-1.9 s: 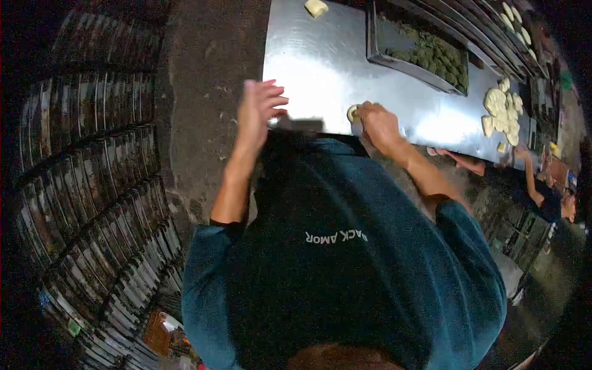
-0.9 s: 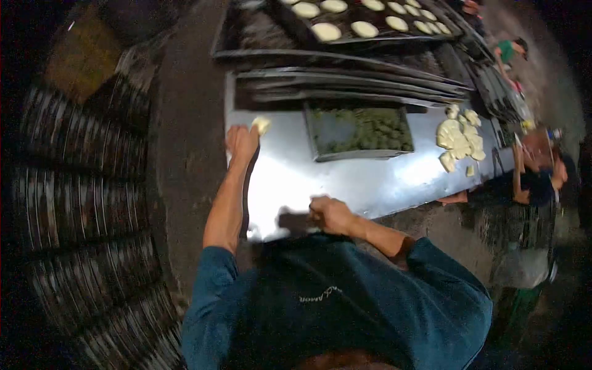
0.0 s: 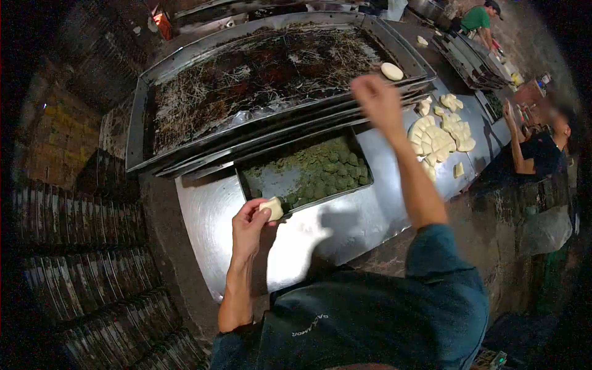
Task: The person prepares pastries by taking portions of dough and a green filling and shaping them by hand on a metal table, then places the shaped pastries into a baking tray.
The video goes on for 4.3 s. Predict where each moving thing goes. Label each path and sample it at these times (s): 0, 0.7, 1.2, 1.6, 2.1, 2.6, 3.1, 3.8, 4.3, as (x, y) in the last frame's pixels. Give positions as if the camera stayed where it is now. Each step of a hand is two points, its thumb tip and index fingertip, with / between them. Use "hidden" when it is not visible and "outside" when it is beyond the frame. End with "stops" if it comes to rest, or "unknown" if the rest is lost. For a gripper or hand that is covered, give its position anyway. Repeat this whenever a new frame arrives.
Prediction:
pale dough piece: (271, 209) (236, 248) (244, 234) (280, 209) (261, 233) (198, 299) (196, 284) (247, 295) (278, 228)
green filling ball: hidden hidden (302, 186) (283, 204) hidden hidden hidden hidden hidden
left hand: (266, 209)/(267, 200) (219, 251)/(234, 246) (240, 230)/(243, 225) (272, 205)/(278, 199) (266, 238)/(262, 220) (180, 269)/(200, 273) (182, 262)/(205, 256) (175, 310)/(174, 305) (209, 320)/(208, 317)
right hand: (351, 93)/(351, 90) (240, 260)/(248, 259) (298, 192)/(300, 181) (287, 197)/(284, 182) (275, 244)/(263, 232) (209, 299)/(199, 297) (205, 285)/(194, 281) (232, 280)/(228, 267) (241, 268)/(232, 253)

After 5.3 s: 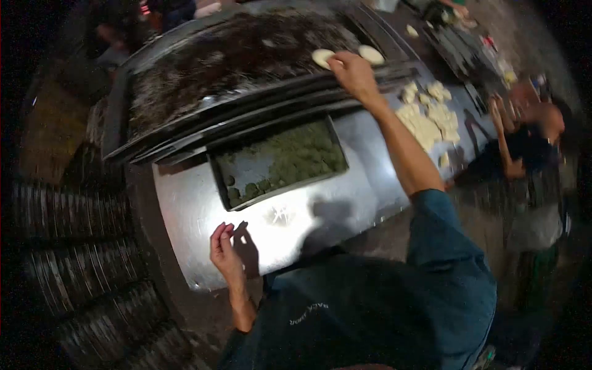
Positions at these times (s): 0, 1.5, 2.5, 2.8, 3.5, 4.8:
clump of cut dough portions: (418, 127) (414, 125) (410, 150) (318, 191) (190, 218) (190, 218)
pale dough piece: hidden hidden hidden hidden (210, 267) (192, 254)
left hand: (223, 234)/(224, 225) (415, 142)/(407, 131) (402, 147)/(395, 140) (301, 211)/(290, 197) (217, 265)/(214, 270) (182, 238)/(187, 229)
right hand: (331, 66)/(332, 62) (431, 127)/(430, 123) (430, 135)/(414, 132) (337, 156)/(312, 165) (218, 259)/(207, 262) (191, 249)/(194, 238)

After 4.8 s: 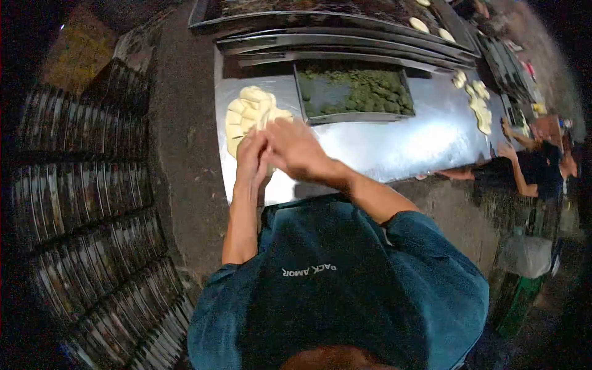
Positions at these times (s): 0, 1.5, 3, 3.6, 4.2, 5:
pale dough piece: (266, 148) (260, 156) (251, 172) (295, 184) (338, 100) outside
pale dough piece: hidden hidden hidden (240, 171) (240, 169) (262, 151)
left hand: (260, 128)/(264, 122) (254, 167)/(250, 148) (234, 145)/(257, 151) (210, 210)/(212, 205) (249, 170)/(236, 168) (259, 147)/(257, 139)
right hand: (273, 138)/(278, 128) (265, 177)/(259, 160) (254, 179)/(244, 168) (295, 182)/(295, 175) (277, 169)/(273, 148) (391, 8)/(390, 1)

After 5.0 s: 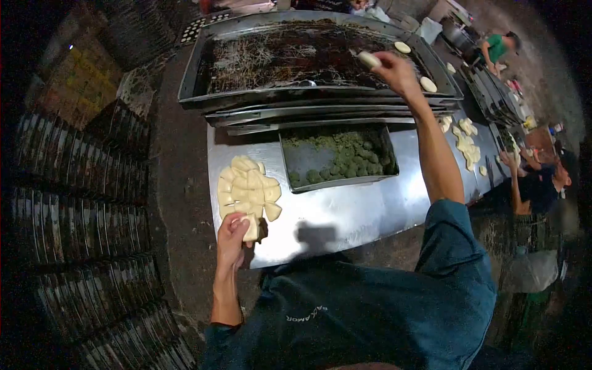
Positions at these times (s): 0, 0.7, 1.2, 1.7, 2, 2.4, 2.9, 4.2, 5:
pale dough piece: (369, 60) (361, 73) stops
pale dough piece: (248, 228) (253, 217) (232, 222) (279, 179) (283, 185) (255, 206) (224, 231) hidden (302, 254)
pale dough piece: (251, 233) (251, 233) (251, 233) (251, 233) (251, 233) (251, 233) hidden (246, 248) (217, 249)
left hand: (246, 222)/(245, 214) (236, 199)/(245, 196) (236, 221)/(239, 217) (274, 176)/(282, 173) (280, 181)/(286, 174) (264, 217)/(255, 191) (213, 201)/(240, 209) (246, 252)/(239, 244) (209, 246)/(211, 240)
right hand: (368, 72)/(368, 62) (257, 186)/(253, 196) (283, 195)/(291, 188) (297, 177)/(296, 162) (297, 172)/(294, 163) (272, 219)/(260, 211) (239, 235)/(234, 233) (272, 234)/(269, 217) (304, 247)/(304, 230)

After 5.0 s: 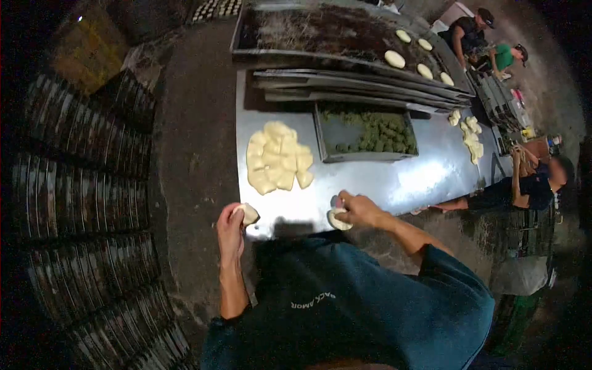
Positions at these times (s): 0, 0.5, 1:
pale dough piece: (339, 219) (359, 48) hidden
pale dough piece: (246, 214) (297, 173) (345, 169)
left hand: (239, 209)/(240, 204) (295, 170)/(294, 164) (338, 158)/(332, 167)
right hand: (339, 213)/(337, 197) (359, 57)/(357, 47) (355, 145)/(345, 158)

